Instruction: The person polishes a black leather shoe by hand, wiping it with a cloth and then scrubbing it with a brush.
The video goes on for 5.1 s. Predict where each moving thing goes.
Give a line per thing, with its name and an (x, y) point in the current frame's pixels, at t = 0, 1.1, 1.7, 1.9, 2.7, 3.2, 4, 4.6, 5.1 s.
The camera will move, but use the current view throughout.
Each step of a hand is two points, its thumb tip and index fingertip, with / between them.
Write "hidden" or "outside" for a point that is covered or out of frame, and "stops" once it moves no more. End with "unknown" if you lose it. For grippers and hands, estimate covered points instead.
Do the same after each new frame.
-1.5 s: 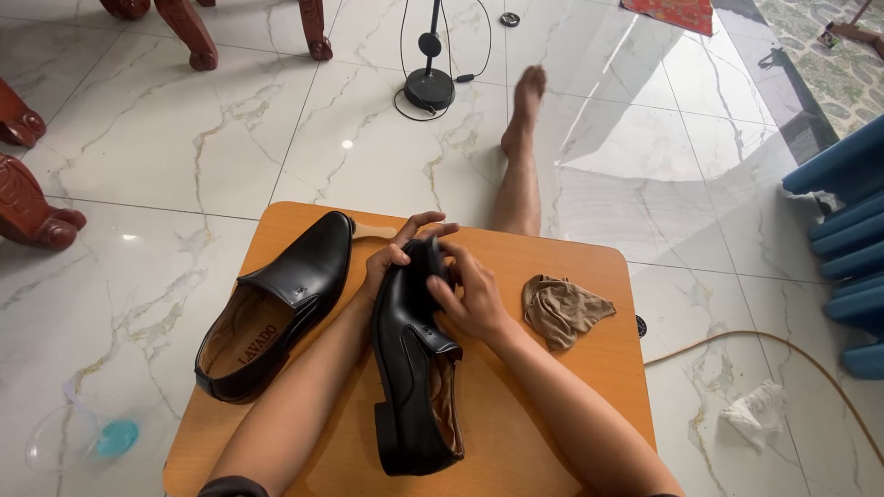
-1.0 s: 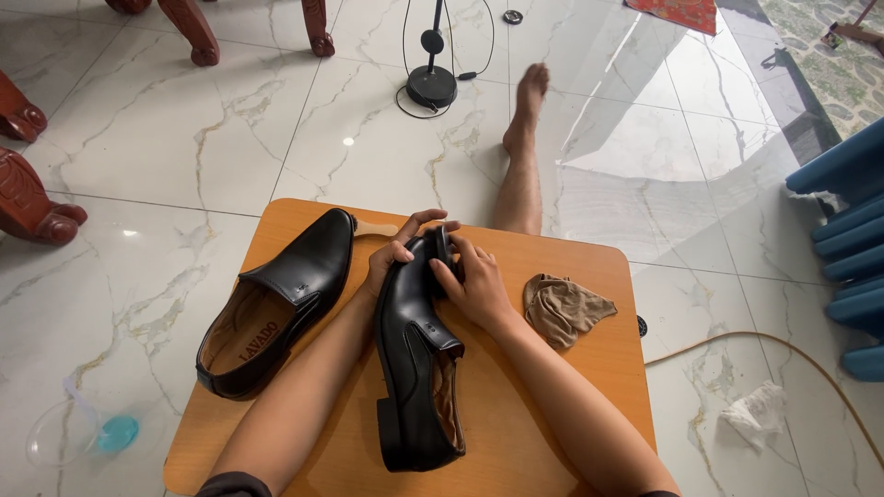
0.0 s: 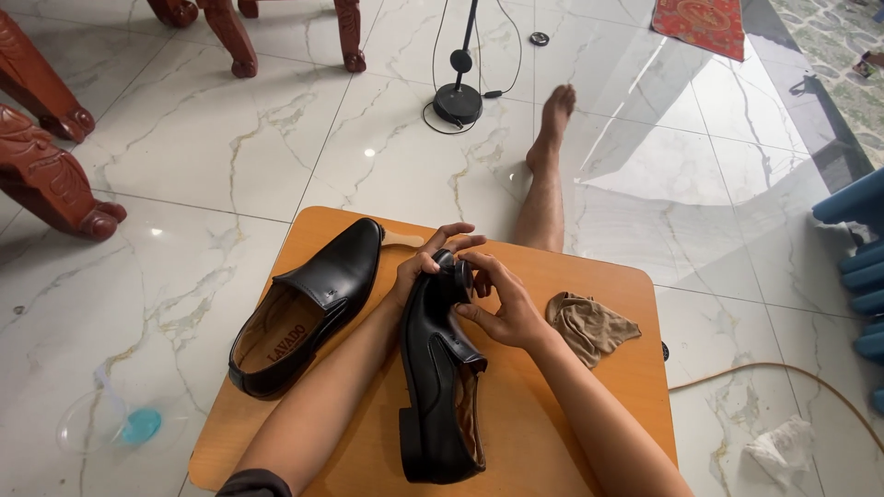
round black shoe brush: (454, 280) (456, 277) (459, 281) (455, 286) (456, 298) (461, 307) (471, 340) (457, 343) (447, 322)
left hand: (437, 268)/(469, 225) (436, 265)/(465, 224) (435, 267)/(463, 226) (433, 264)/(454, 224) (436, 260)/(456, 234) (444, 258)/(460, 241) (453, 263)/(465, 247) (458, 255)/(466, 248) (454, 252)/(465, 249)
right hand: (455, 306)/(463, 249) (453, 305)/(466, 249) (456, 307)/(467, 252) (455, 311)/(460, 261) (462, 322)/(457, 265) (471, 331)/(456, 281) (491, 355)/(486, 322) (452, 395)/(459, 331) (430, 365)/(433, 302)

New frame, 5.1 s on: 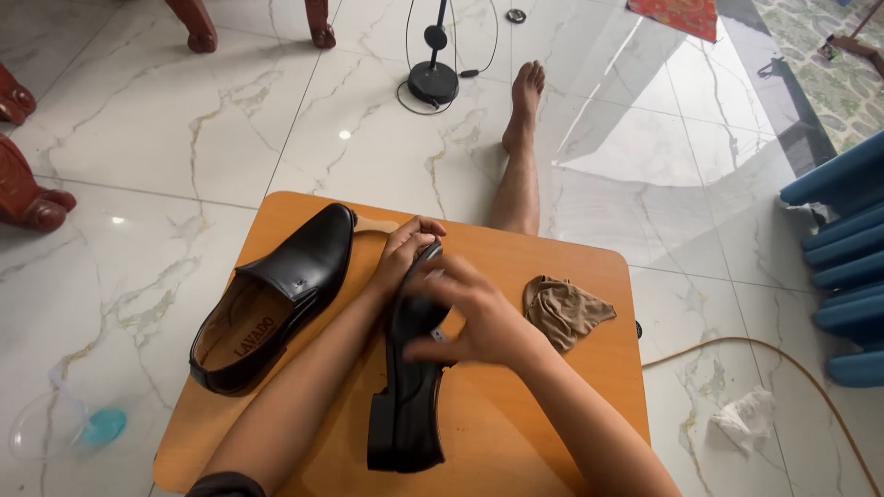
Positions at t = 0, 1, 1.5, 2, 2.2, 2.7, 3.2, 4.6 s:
black leather loafer: (410, 364) (384, 375) (367, 375) (375, 380) (379, 375) (381, 364) (389, 352) (394, 332)
round black shoe brush: (421, 312) (422, 287) (396, 351) (383, 408) (361, 438) (367, 424) (365, 422) (381, 368)
left hand: (429, 237)/(440, 233) (432, 245)/(436, 251) (431, 242)/(436, 257) (441, 267)/(448, 262) (441, 268)/(449, 261) (434, 256)/(441, 244) (430, 250)/(438, 243) (436, 260)/(462, 240)
right hand: (404, 357)/(406, 291) (403, 320)/(418, 262) (384, 392)/(375, 336) (373, 443)/(362, 382) (374, 486)/(338, 457) (383, 468)/(350, 421) (372, 465)/(351, 411) (373, 411)/(354, 367)

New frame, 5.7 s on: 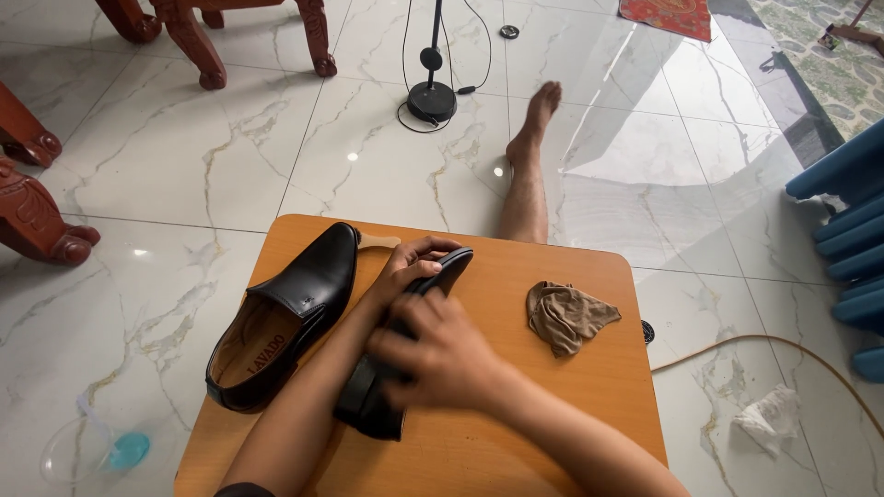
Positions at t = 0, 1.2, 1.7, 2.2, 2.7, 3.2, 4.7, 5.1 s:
round black shoe brush: (394, 349) (369, 381) (412, 317) (374, 379) (353, 410) (365, 389) (432, 277) (449, 279)
left hand: (433, 271)/(459, 250) (433, 269)/(456, 249) (435, 255)/(455, 252) (438, 257)/(458, 252) (434, 254)/(452, 250) (434, 255)/(452, 253) (423, 244)/(438, 244) (440, 252)/(454, 249)
right hand: (387, 370)/(373, 336) (353, 419)/(342, 378) (381, 338)/(387, 291) (359, 422)/(343, 367) (332, 474)/(312, 421) (342, 457)/(326, 397) (407, 316)/(413, 246) (424, 308)/(445, 244)

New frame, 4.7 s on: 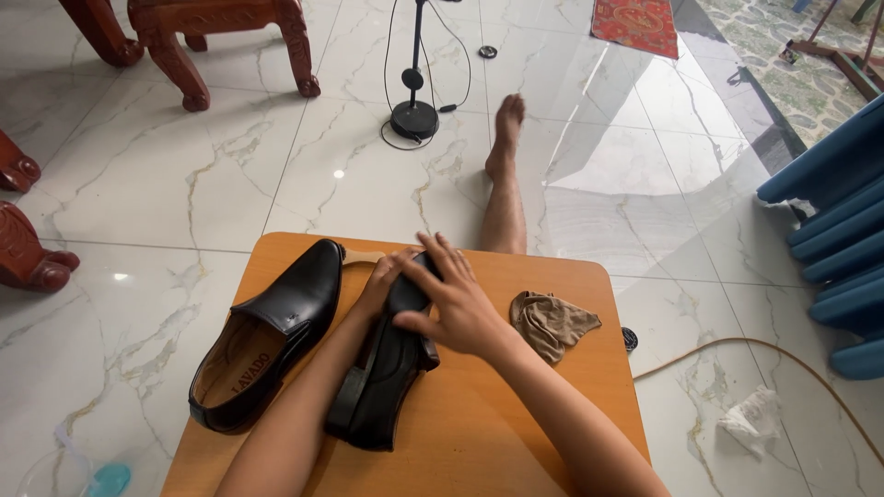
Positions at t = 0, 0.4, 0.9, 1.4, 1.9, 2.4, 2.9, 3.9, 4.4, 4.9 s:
black leather loafer: (388, 355) (387, 357) (387, 353) (386, 357) (387, 359) (382, 359) (377, 361) (383, 362) (379, 364) (375, 371)
round black shoe brush: (413, 286) (431, 288) (459, 260) (435, 282) (454, 263) (433, 283) (417, 300) (444, 270) (423, 293) (448, 264)
left hand: (405, 255)/(420, 255) (421, 262)/(435, 259) (415, 261)/(431, 256) (416, 261)/(430, 255) (418, 264)/(430, 256) (413, 261)/(422, 257) (410, 262)/(418, 257) (419, 264)/(425, 260) stops
right hand: (390, 326)/(393, 256) (408, 317)/(425, 254) (436, 273)/(470, 234) (410, 299)/(437, 257) (430, 270)/(466, 241) (412, 301)/(447, 287) (388, 329)/(427, 299) (427, 288)/(455, 274) (397, 324)/(432, 290) (435, 277)/(453, 251)

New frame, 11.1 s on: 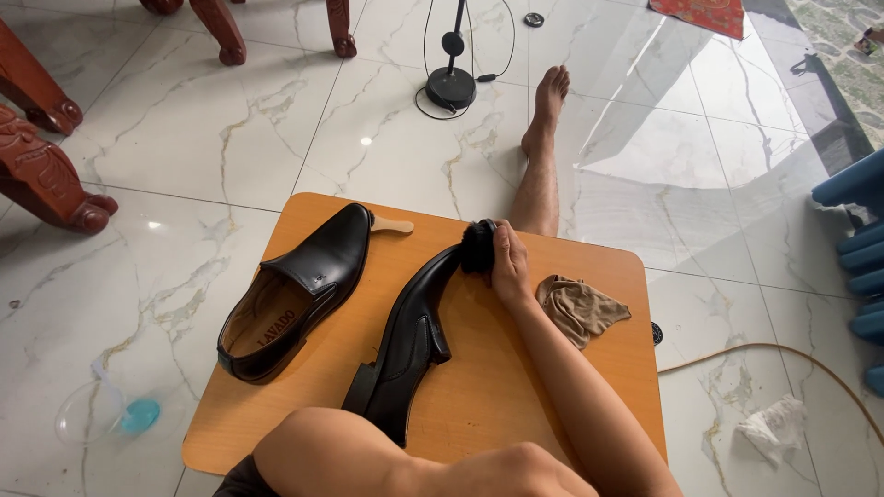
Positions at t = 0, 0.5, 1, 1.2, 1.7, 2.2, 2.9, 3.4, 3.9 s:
round black shoe brush: (479, 247) (482, 246) (486, 247) (487, 247) (452, 251) (437, 268) (444, 251) (441, 257) (446, 271)
right hand: (501, 230)/(482, 232) (504, 225)/(481, 227) (509, 227)/(485, 225) (506, 233)/(487, 226) (450, 271)/(470, 240) (438, 290)/(450, 235) (439, 283)/(450, 231) (435, 283)/(452, 232) (436, 290)/(445, 238)

